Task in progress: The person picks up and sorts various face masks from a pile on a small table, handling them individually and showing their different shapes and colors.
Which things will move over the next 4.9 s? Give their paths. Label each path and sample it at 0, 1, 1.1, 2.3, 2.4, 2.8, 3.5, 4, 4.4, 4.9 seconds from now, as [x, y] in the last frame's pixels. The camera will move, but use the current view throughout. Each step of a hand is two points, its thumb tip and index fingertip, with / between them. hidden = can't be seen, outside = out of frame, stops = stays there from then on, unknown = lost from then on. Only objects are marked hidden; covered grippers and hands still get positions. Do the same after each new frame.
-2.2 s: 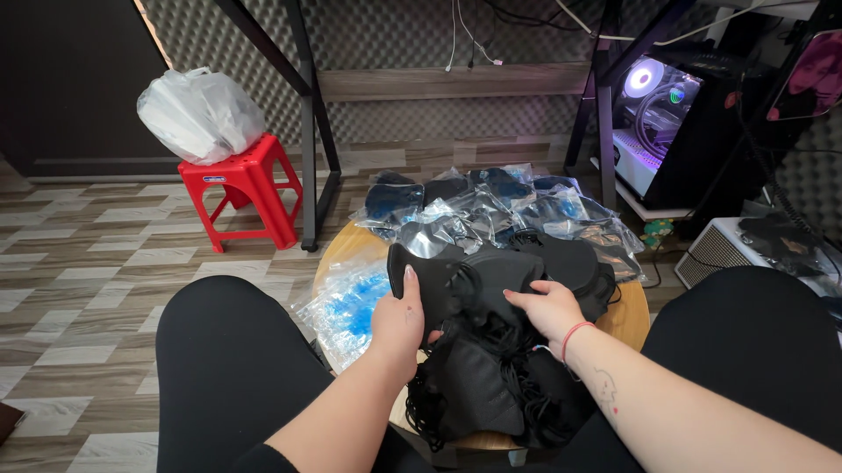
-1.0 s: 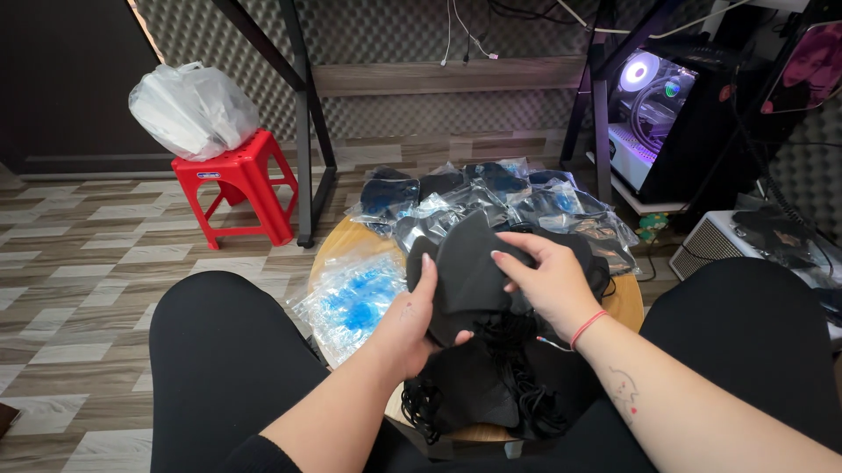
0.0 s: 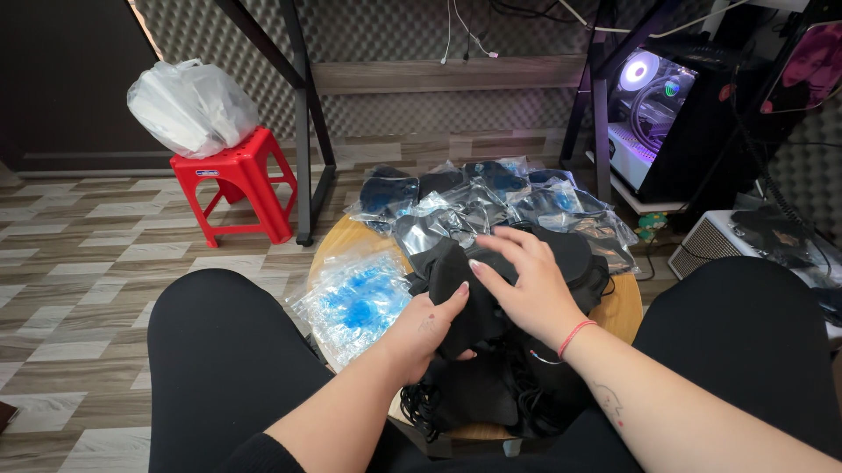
stack of black face masks: [460, 297] [428, 269] [409, 270] [417, 275] [419, 275] [421, 276] [429, 288] [464, 299] stops
black face mask: hidden hidden [490, 275] [490, 275] [495, 274] [501, 270] [472, 270] [473, 299] hidden hidden
left hand: [472, 280]/[475, 303] [401, 243]/[416, 284] [397, 252]/[404, 290] [402, 254]/[403, 287] [403, 253]/[404, 289] [405, 254]/[401, 291] [431, 254]/[427, 297] [463, 265]/[465, 299] [471, 283]/[481, 310] [481, 293]/[467, 326]
right hand: [475, 268]/[475, 240] [478, 286]/[488, 270] [496, 281]/[518, 260] [523, 275]/[536, 281] [507, 287]/[536, 288] [520, 282]/[536, 283] [498, 259]/[504, 242] [485, 265]/[478, 255] [483, 270]/[477, 261] [462, 287]/[443, 270]

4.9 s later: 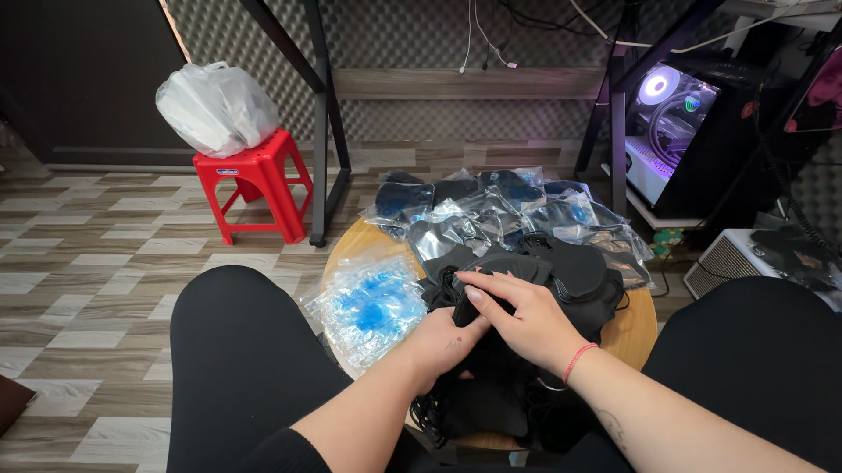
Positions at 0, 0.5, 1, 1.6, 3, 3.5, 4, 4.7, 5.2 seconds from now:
stack of black face masks: [474, 305] [483, 299] [483, 299] [484, 298] [482, 297] [467, 286] [448, 280] [436, 287] [478, 306]
black face mask: hidden hidden hidden hidden hidden hidden [516, 283] [488, 267] [488, 306]
left hand: [495, 301]/[479, 333] [487, 319]/[491, 319] [481, 319]/[482, 333] [487, 317]/[486, 327] [490, 312]/[481, 332] [480, 287]/[471, 312] [431, 260]/[433, 293] [428, 248]/[444, 291] [479, 265]/[488, 303]
right hand: [476, 294]/[457, 276] [461, 299]/[479, 284] [465, 297]/[476, 291] [468, 295]/[477, 272] [464, 295]/[476, 267] [498, 271]/[509, 264] [509, 304]/[531, 301] [518, 249]/[524, 234] [497, 272]/[490, 258]

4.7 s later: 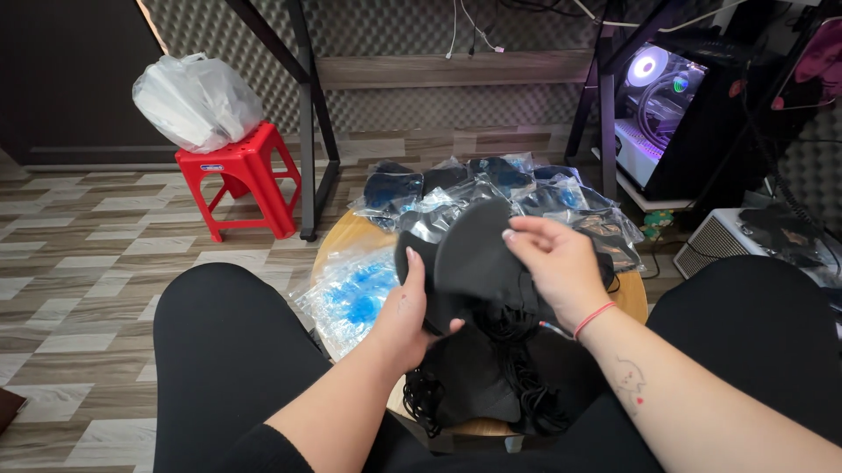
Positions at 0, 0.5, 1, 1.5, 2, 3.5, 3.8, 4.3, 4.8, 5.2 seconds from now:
stack of black face masks: [424, 276] [467, 294] [464, 290] [460, 298] [432, 271] [415, 276] [428, 279] [467, 292] stops
black face mask: [476, 255] [477, 294] hidden hidden hidden hidden hidden hidden hidden hidden
black face mask: hidden hidden hidden hidden [505, 258] [503, 230] [473, 260] [475, 291] hidden hidden
left hand: [414, 237]/[433, 281] [466, 252]/[478, 290] [476, 280]/[484, 301] [472, 294]/[473, 309] [416, 251]/[421, 286] [395, 249]/[405, 286] [435, 239]/[449, 283] [422, 240]/[478, 277] [462, 254]/[491, 303] [477, 285]/[481, 306]
right hand: [506, 236]/[512, 220] [485, 260]/[478, 246] [478, 269]/[472, 252] [452, 289]/[436, 270] [477, 292]/[480, 270] [522, 231]/[526, 224] [496, 250]/[503, 235] [485, 262]/[479, 246] [484, 268]/[473, 253] [475, 269]/[469, 235]

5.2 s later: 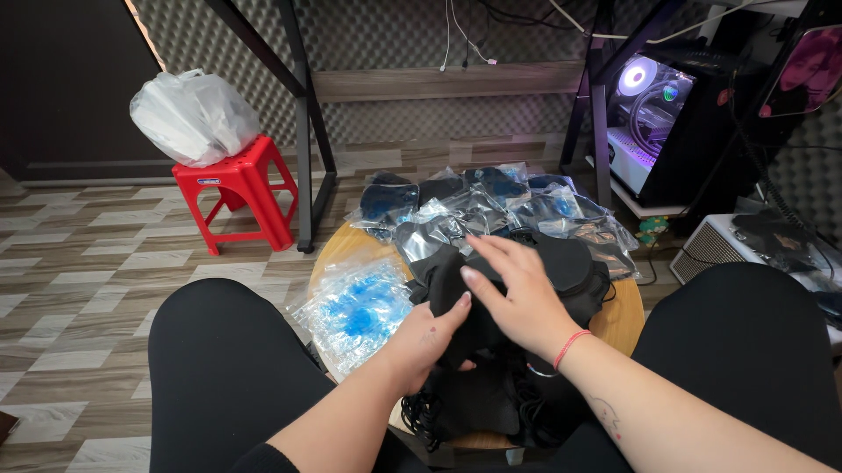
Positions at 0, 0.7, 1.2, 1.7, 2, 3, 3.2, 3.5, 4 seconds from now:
stack of black face masks: [458, 302] [446, 278] [403, 279] [406, 280] [404, 279] [434, 295] [458, 302] [461, 304] [458, 287]
black face mask: hidden hidden [483, 280] [491, 280] [487, 277] [466, 286] [467, 300] hidden hidden
left hand: [472, 292]/[477, 314] [463, 274]/[463, 314] [379, 257]/[396, 295] [378, 256]/[388, 298] [378, 257]/[388, 295] [446, 250]/[451, 296] [457, 260]/[465, 295] [464, 268]/[480, 302] [474, 302]/[461, 311]
right hand: [470, 276]/[463, 243] [463, 286]/[467, 239] [490, 290]/[508, 273] [482, 308]/[499, 308] [502, 295]/[507, 308] [487, 272]/[485, 251] [482, 277]/[477, 255] [479, 281]/[471, 263] [448, 280]/[464, 251]

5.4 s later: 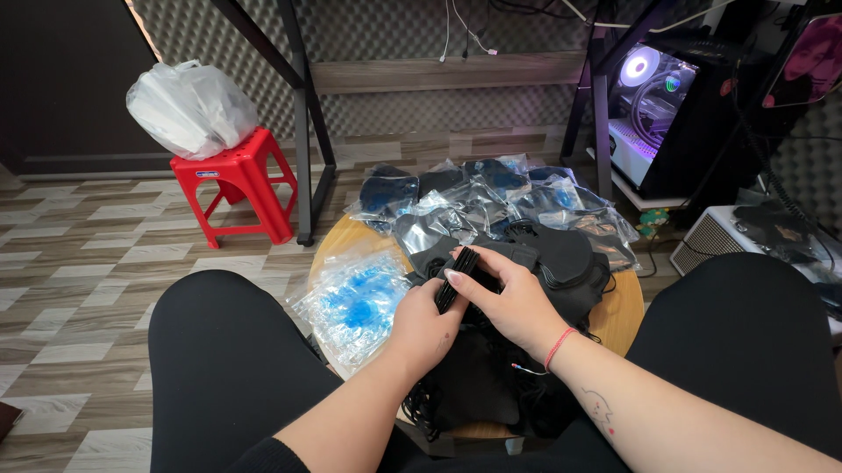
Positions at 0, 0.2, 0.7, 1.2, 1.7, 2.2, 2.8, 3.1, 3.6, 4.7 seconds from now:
stack of black face masks: [457, 279] [456, 279] [456, 279] [460, 277] [491, 278] [490, 282] [481, 293] [470, 300] [489, 274] [472, 308]
clear plastic bag with blue print: [351, 302] [351, 302] [351, 302] [351, 302] [351, 302] [360, 290] [367, 296] [415, 241] [472, 226] [468, 254]
left hand: [475, 289]/[459, 300] [474, 289]/[458, 301] [473, 288]/[458, 302] [480, 292]/[477, 312] [405, 284]/[379, 291] [382, 348]/[376, 344] [360, 307]/[350, 313] [423, 290]/[417, 284] [439, 269]/[450, 312] [445, 278]/[457, 287]
right hand: [446, 273]/[454, 248] [446, 273]/[454, 248] [445, 273]/[455, 248] [455, 276]/[455, 265] [512, 247]/[512, 258] [513, 255]/[515, 263] [487, 263]/[488, 278] [475, 263]/[468, 282] [508, 233]/[490, 254] [462, 294]/[457, 274]

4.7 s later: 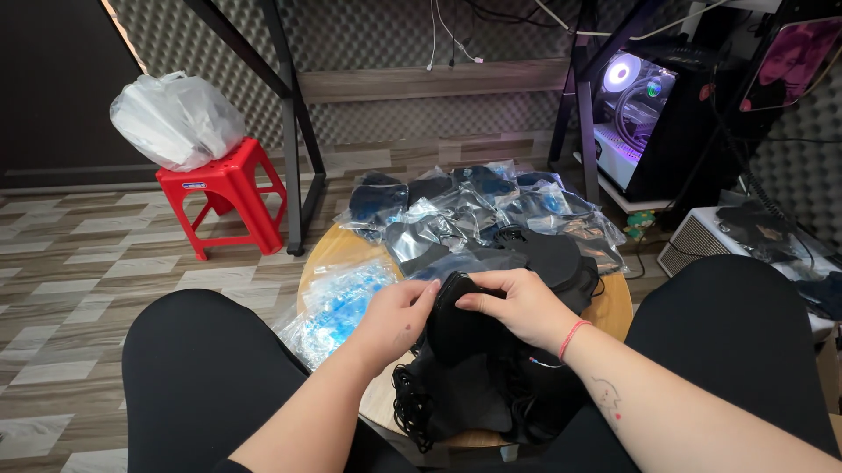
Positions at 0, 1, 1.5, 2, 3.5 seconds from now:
stack of black face masks: [463, 315] [477, 302] [473, 286] [457, 274] [412, 267]
clear plastic bag with blue print: [445, 272] [444, 249] [444, 251] [458, 271] [408, 266]
left hand: [436, 286]/[447, 294] [464, 299]/[475, 276] [460, 290]/[465, 273] [480, 302]/[486, 278] [395, 251]/[401, 264]
right hand: [452, 302]/[448, 282] [494, 260]/[494, 283] [473, 279]/[476, 286] [458, 286]/[456, 279] [517, 234]/[497, 256]

